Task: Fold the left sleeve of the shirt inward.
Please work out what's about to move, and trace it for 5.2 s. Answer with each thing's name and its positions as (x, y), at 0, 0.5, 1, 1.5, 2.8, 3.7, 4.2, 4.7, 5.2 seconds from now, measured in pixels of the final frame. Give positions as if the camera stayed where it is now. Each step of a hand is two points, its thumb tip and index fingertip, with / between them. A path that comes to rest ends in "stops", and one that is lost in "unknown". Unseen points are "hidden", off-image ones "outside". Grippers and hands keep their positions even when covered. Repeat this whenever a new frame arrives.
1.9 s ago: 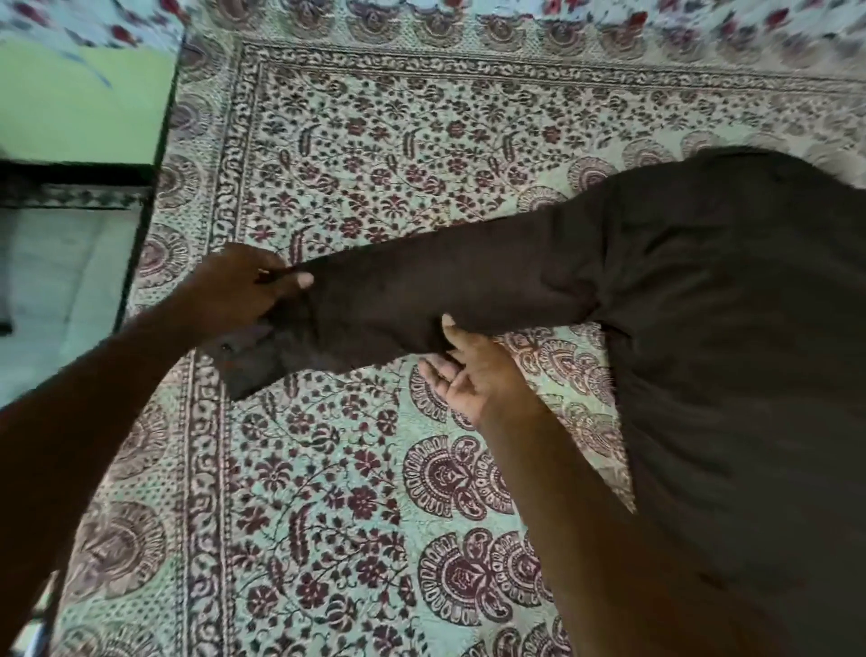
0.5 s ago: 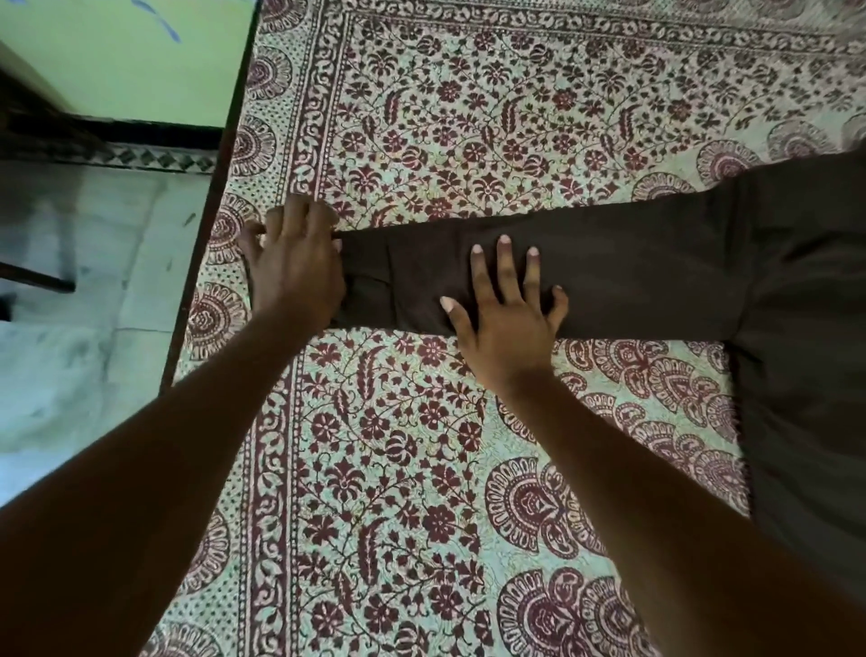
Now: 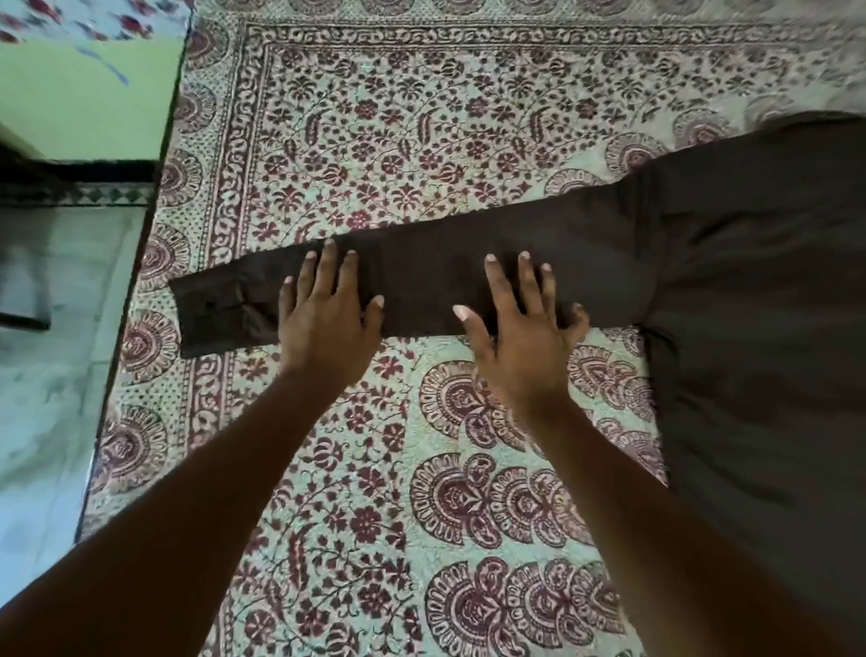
dark brown long-sleeved shirt: (771, 345) (771, 345) outside (838, 399) stops
left hand: (376, 295)/(350, 253) (668, 226)/(665, 186) (644, 170)/(641, 157) (624, 250)/(602, 198) (191, 321)/(162, 287) (234, 339)/(232, 297) (261, 319)/(245, 307) (408, 306)/(374, 253) (574, 303)/(556, 241)
right hand: (468, 307)/(495, 263) (727, 303)/(755, 280) (725, 302)/(755, 279) (730, 303)/(752, 278) (272, 325)/(312, 250) (284, 300)/(304, 259) (387, 309)/(417, 259) (559, 299)/(617, 266) (723, 314)/(769, 292)

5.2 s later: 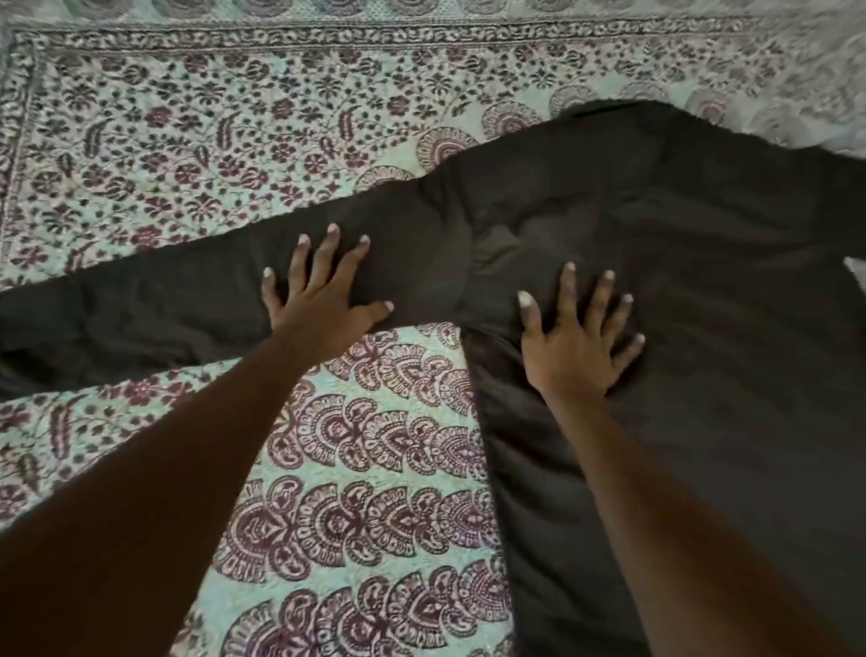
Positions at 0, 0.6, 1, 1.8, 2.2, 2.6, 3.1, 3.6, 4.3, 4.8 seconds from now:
left hand: (390, 301)/(366, 240) (502, 292)/(482, 214) (602, 343)/(569, 229) (621, 345)/(579, 226) (625, 346)/(581, 233) (642, 508)/(610, 425) (618, 475)/(592, 395) (664, 649)/(641, 552) outside/(782, 651) outside
right hand: (529, 297)/(575, 272) (655, 322)/(711, 300) (647, 283)/(672, 245) (773, 338)/(826, 319) (750, 348)/(787, 313) (698, 388)/(732, 338) (835, 533)/outside (769, 645)/(813, 589) outside outside

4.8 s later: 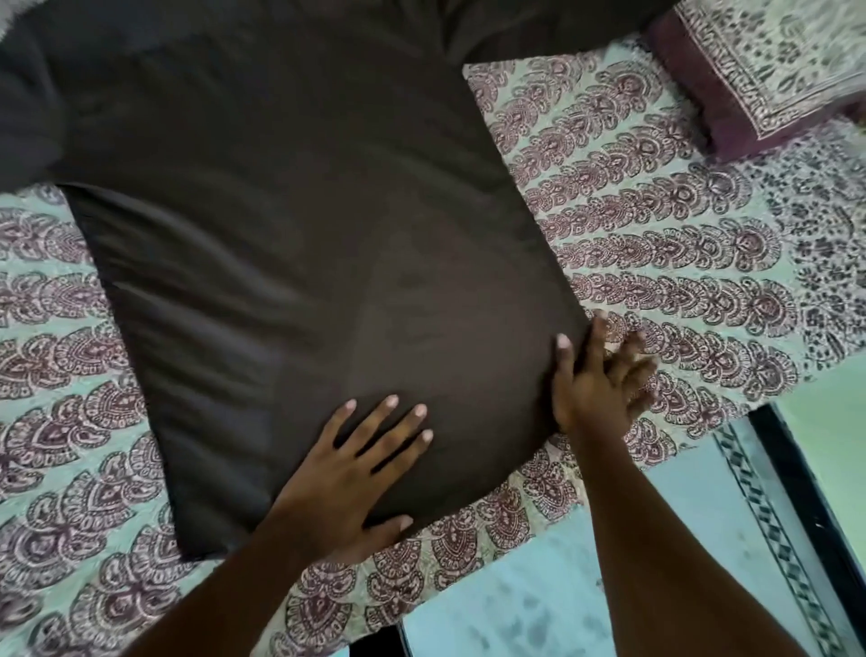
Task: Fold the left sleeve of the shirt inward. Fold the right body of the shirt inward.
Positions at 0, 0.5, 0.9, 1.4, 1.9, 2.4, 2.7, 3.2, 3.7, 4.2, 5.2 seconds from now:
dark brown long-sleeved shirt: (318, 210) (318, 210) (318, 210) (318, 210) (318, 210) (318, 210) (318, 210) (129, 153) (279, 124) (393, 230) (361, 255)
left hand: (401, 513)/(418, 430) (370, 496)/(365, 429) (313, 460)/(275, 404) (329, 546)/(290, 463) (243, 505)/(235, 468) outside outside outside outside (32, 131)/(66, 98) (108, 168)/(90, 104)
right hand: (565, 337)/(603, 319) (470, 375)/(504, 325) (448, 362)/(481, 303) (450, 447)/(486, 378) (347, 482)/(365, 416) outside outside outside outside outside outside

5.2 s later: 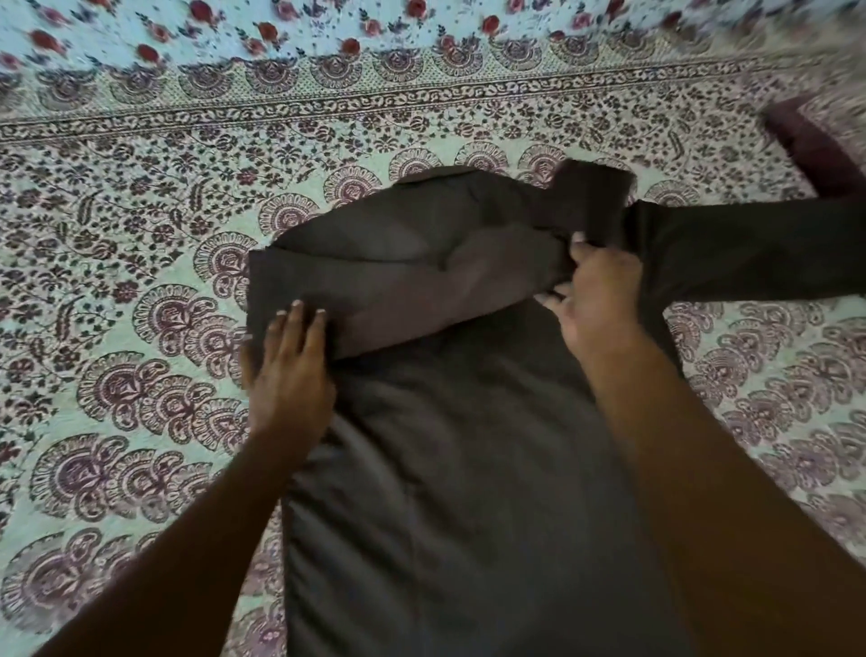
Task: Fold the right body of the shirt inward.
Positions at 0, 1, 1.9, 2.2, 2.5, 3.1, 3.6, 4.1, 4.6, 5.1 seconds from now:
dark brown long-sleeved shirt: (487, 413) (486, 392) (528, 400) (521, 389) (520, 392) (527, 383) (526, 388) (526, 392) (542, 425) (542, 425)
left hand: (316, 380)/(317, 320) (484, 340)/(499, 286) (389, 348)/(375, 313) (386, 350)/(373, 313) (387, 353)/(373, 314) (387, 353)/(372, 312) (386, 353)/(374, 314) (366, 369)/(366, 342) outside/(410, 589) outside
right hand: (569, 238)/(563, 235) (772, 268)/(797, 273) (441, 242)/(456, 205) (334, 216)/(350, 216) (343, 210)/(365, 209) (405, 213)/(433, 226) (454, 227)/(466, 225) (376, 296)/(368, 271) (387, 519)/(387, 449) outside/(417, 611)

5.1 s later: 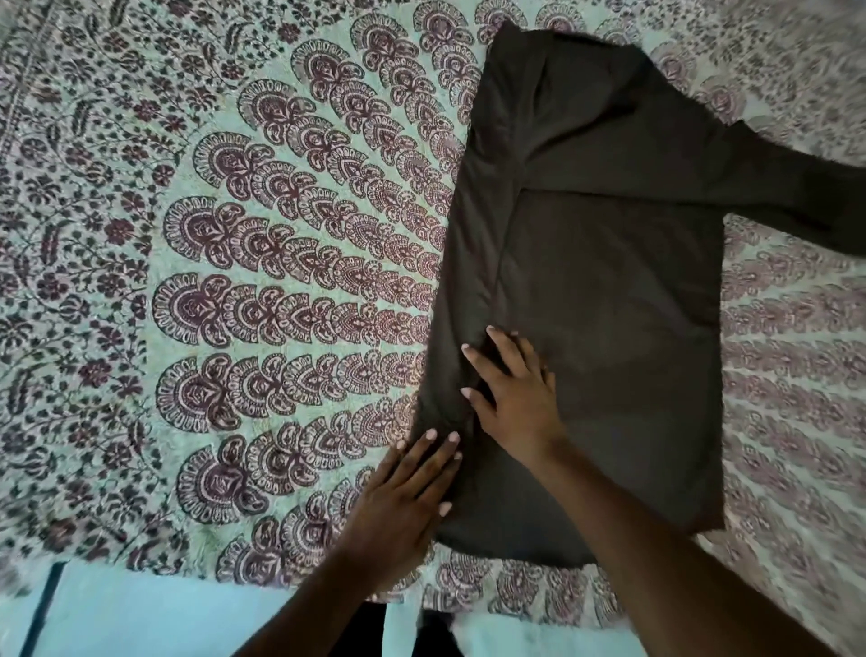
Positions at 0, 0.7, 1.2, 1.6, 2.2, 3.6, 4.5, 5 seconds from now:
left hand: (443, 501)/(456, 454) (437, 480)/(429, 423) (432, 488)/(427, 432) (474, 420)/(453, 366) (493, 286)/(471, 241) (486, 288)/(467, 245) (487, 431)/(461, 387) (526, 369)/(508, 332)
right hand: (465, 389)/(468, 347) (482, 450)/(505, 398) (479, 345)/(475, 294) (473, 341)/(456, 297) (492, 234)/(478, 188) (460, 117)/(478, 68) (478, 330)/(468, 274) (562, 300)/(566, 265)

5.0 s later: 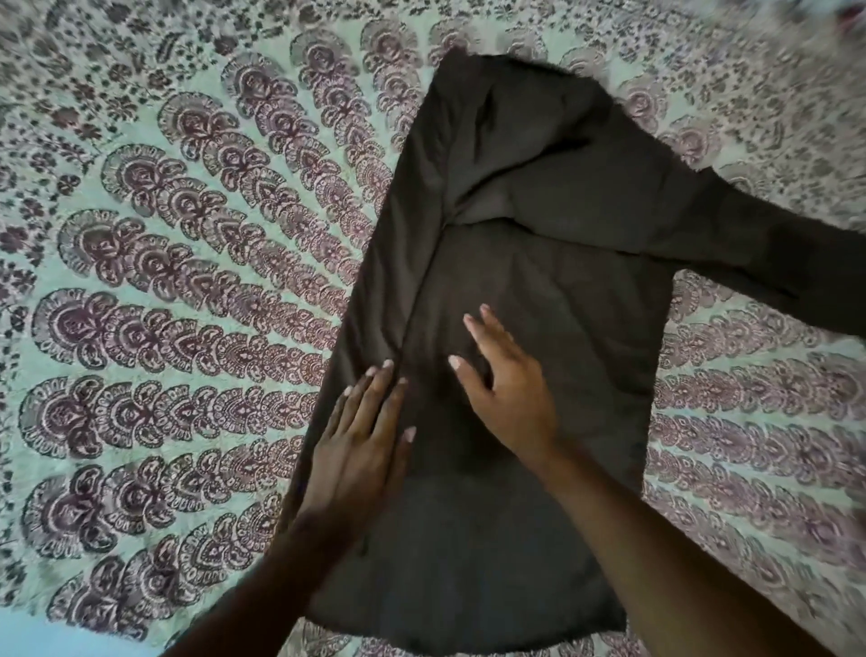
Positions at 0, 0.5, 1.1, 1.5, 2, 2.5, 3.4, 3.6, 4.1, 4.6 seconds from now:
dark brown long-sleeved shirt: (507, 325) (507, 325) (501, 288) (520, 309) (504, 338) (513, 329) (512, 326) (513, 328) (504, 323) (501, 327)
left hand: (406, 428)/(398, 383) (576, 269)/(573, 222) (576, 270)/(570, 227) (592, 218)/(597, 225) (418, 376)/(411, 322) (350, 455)/(358, 422) (331, 462)/(338, 446) (344, 472)/(340, 442) (377, 458)/(367, 420) (375, 457)/(365, 418)
right hand: (455, 356)/(470, 316) (730, 277)/(726, 280) (783, 266)/(816, 279) (728, 269)/(739, 260) (463, 453)/(482, 445) (379, 569)/(378, 523) (435, 423)/(450, 401) (431, 416)/(456, 391) (489, 283)/(497, 279) (502, 272)/(526, 247)

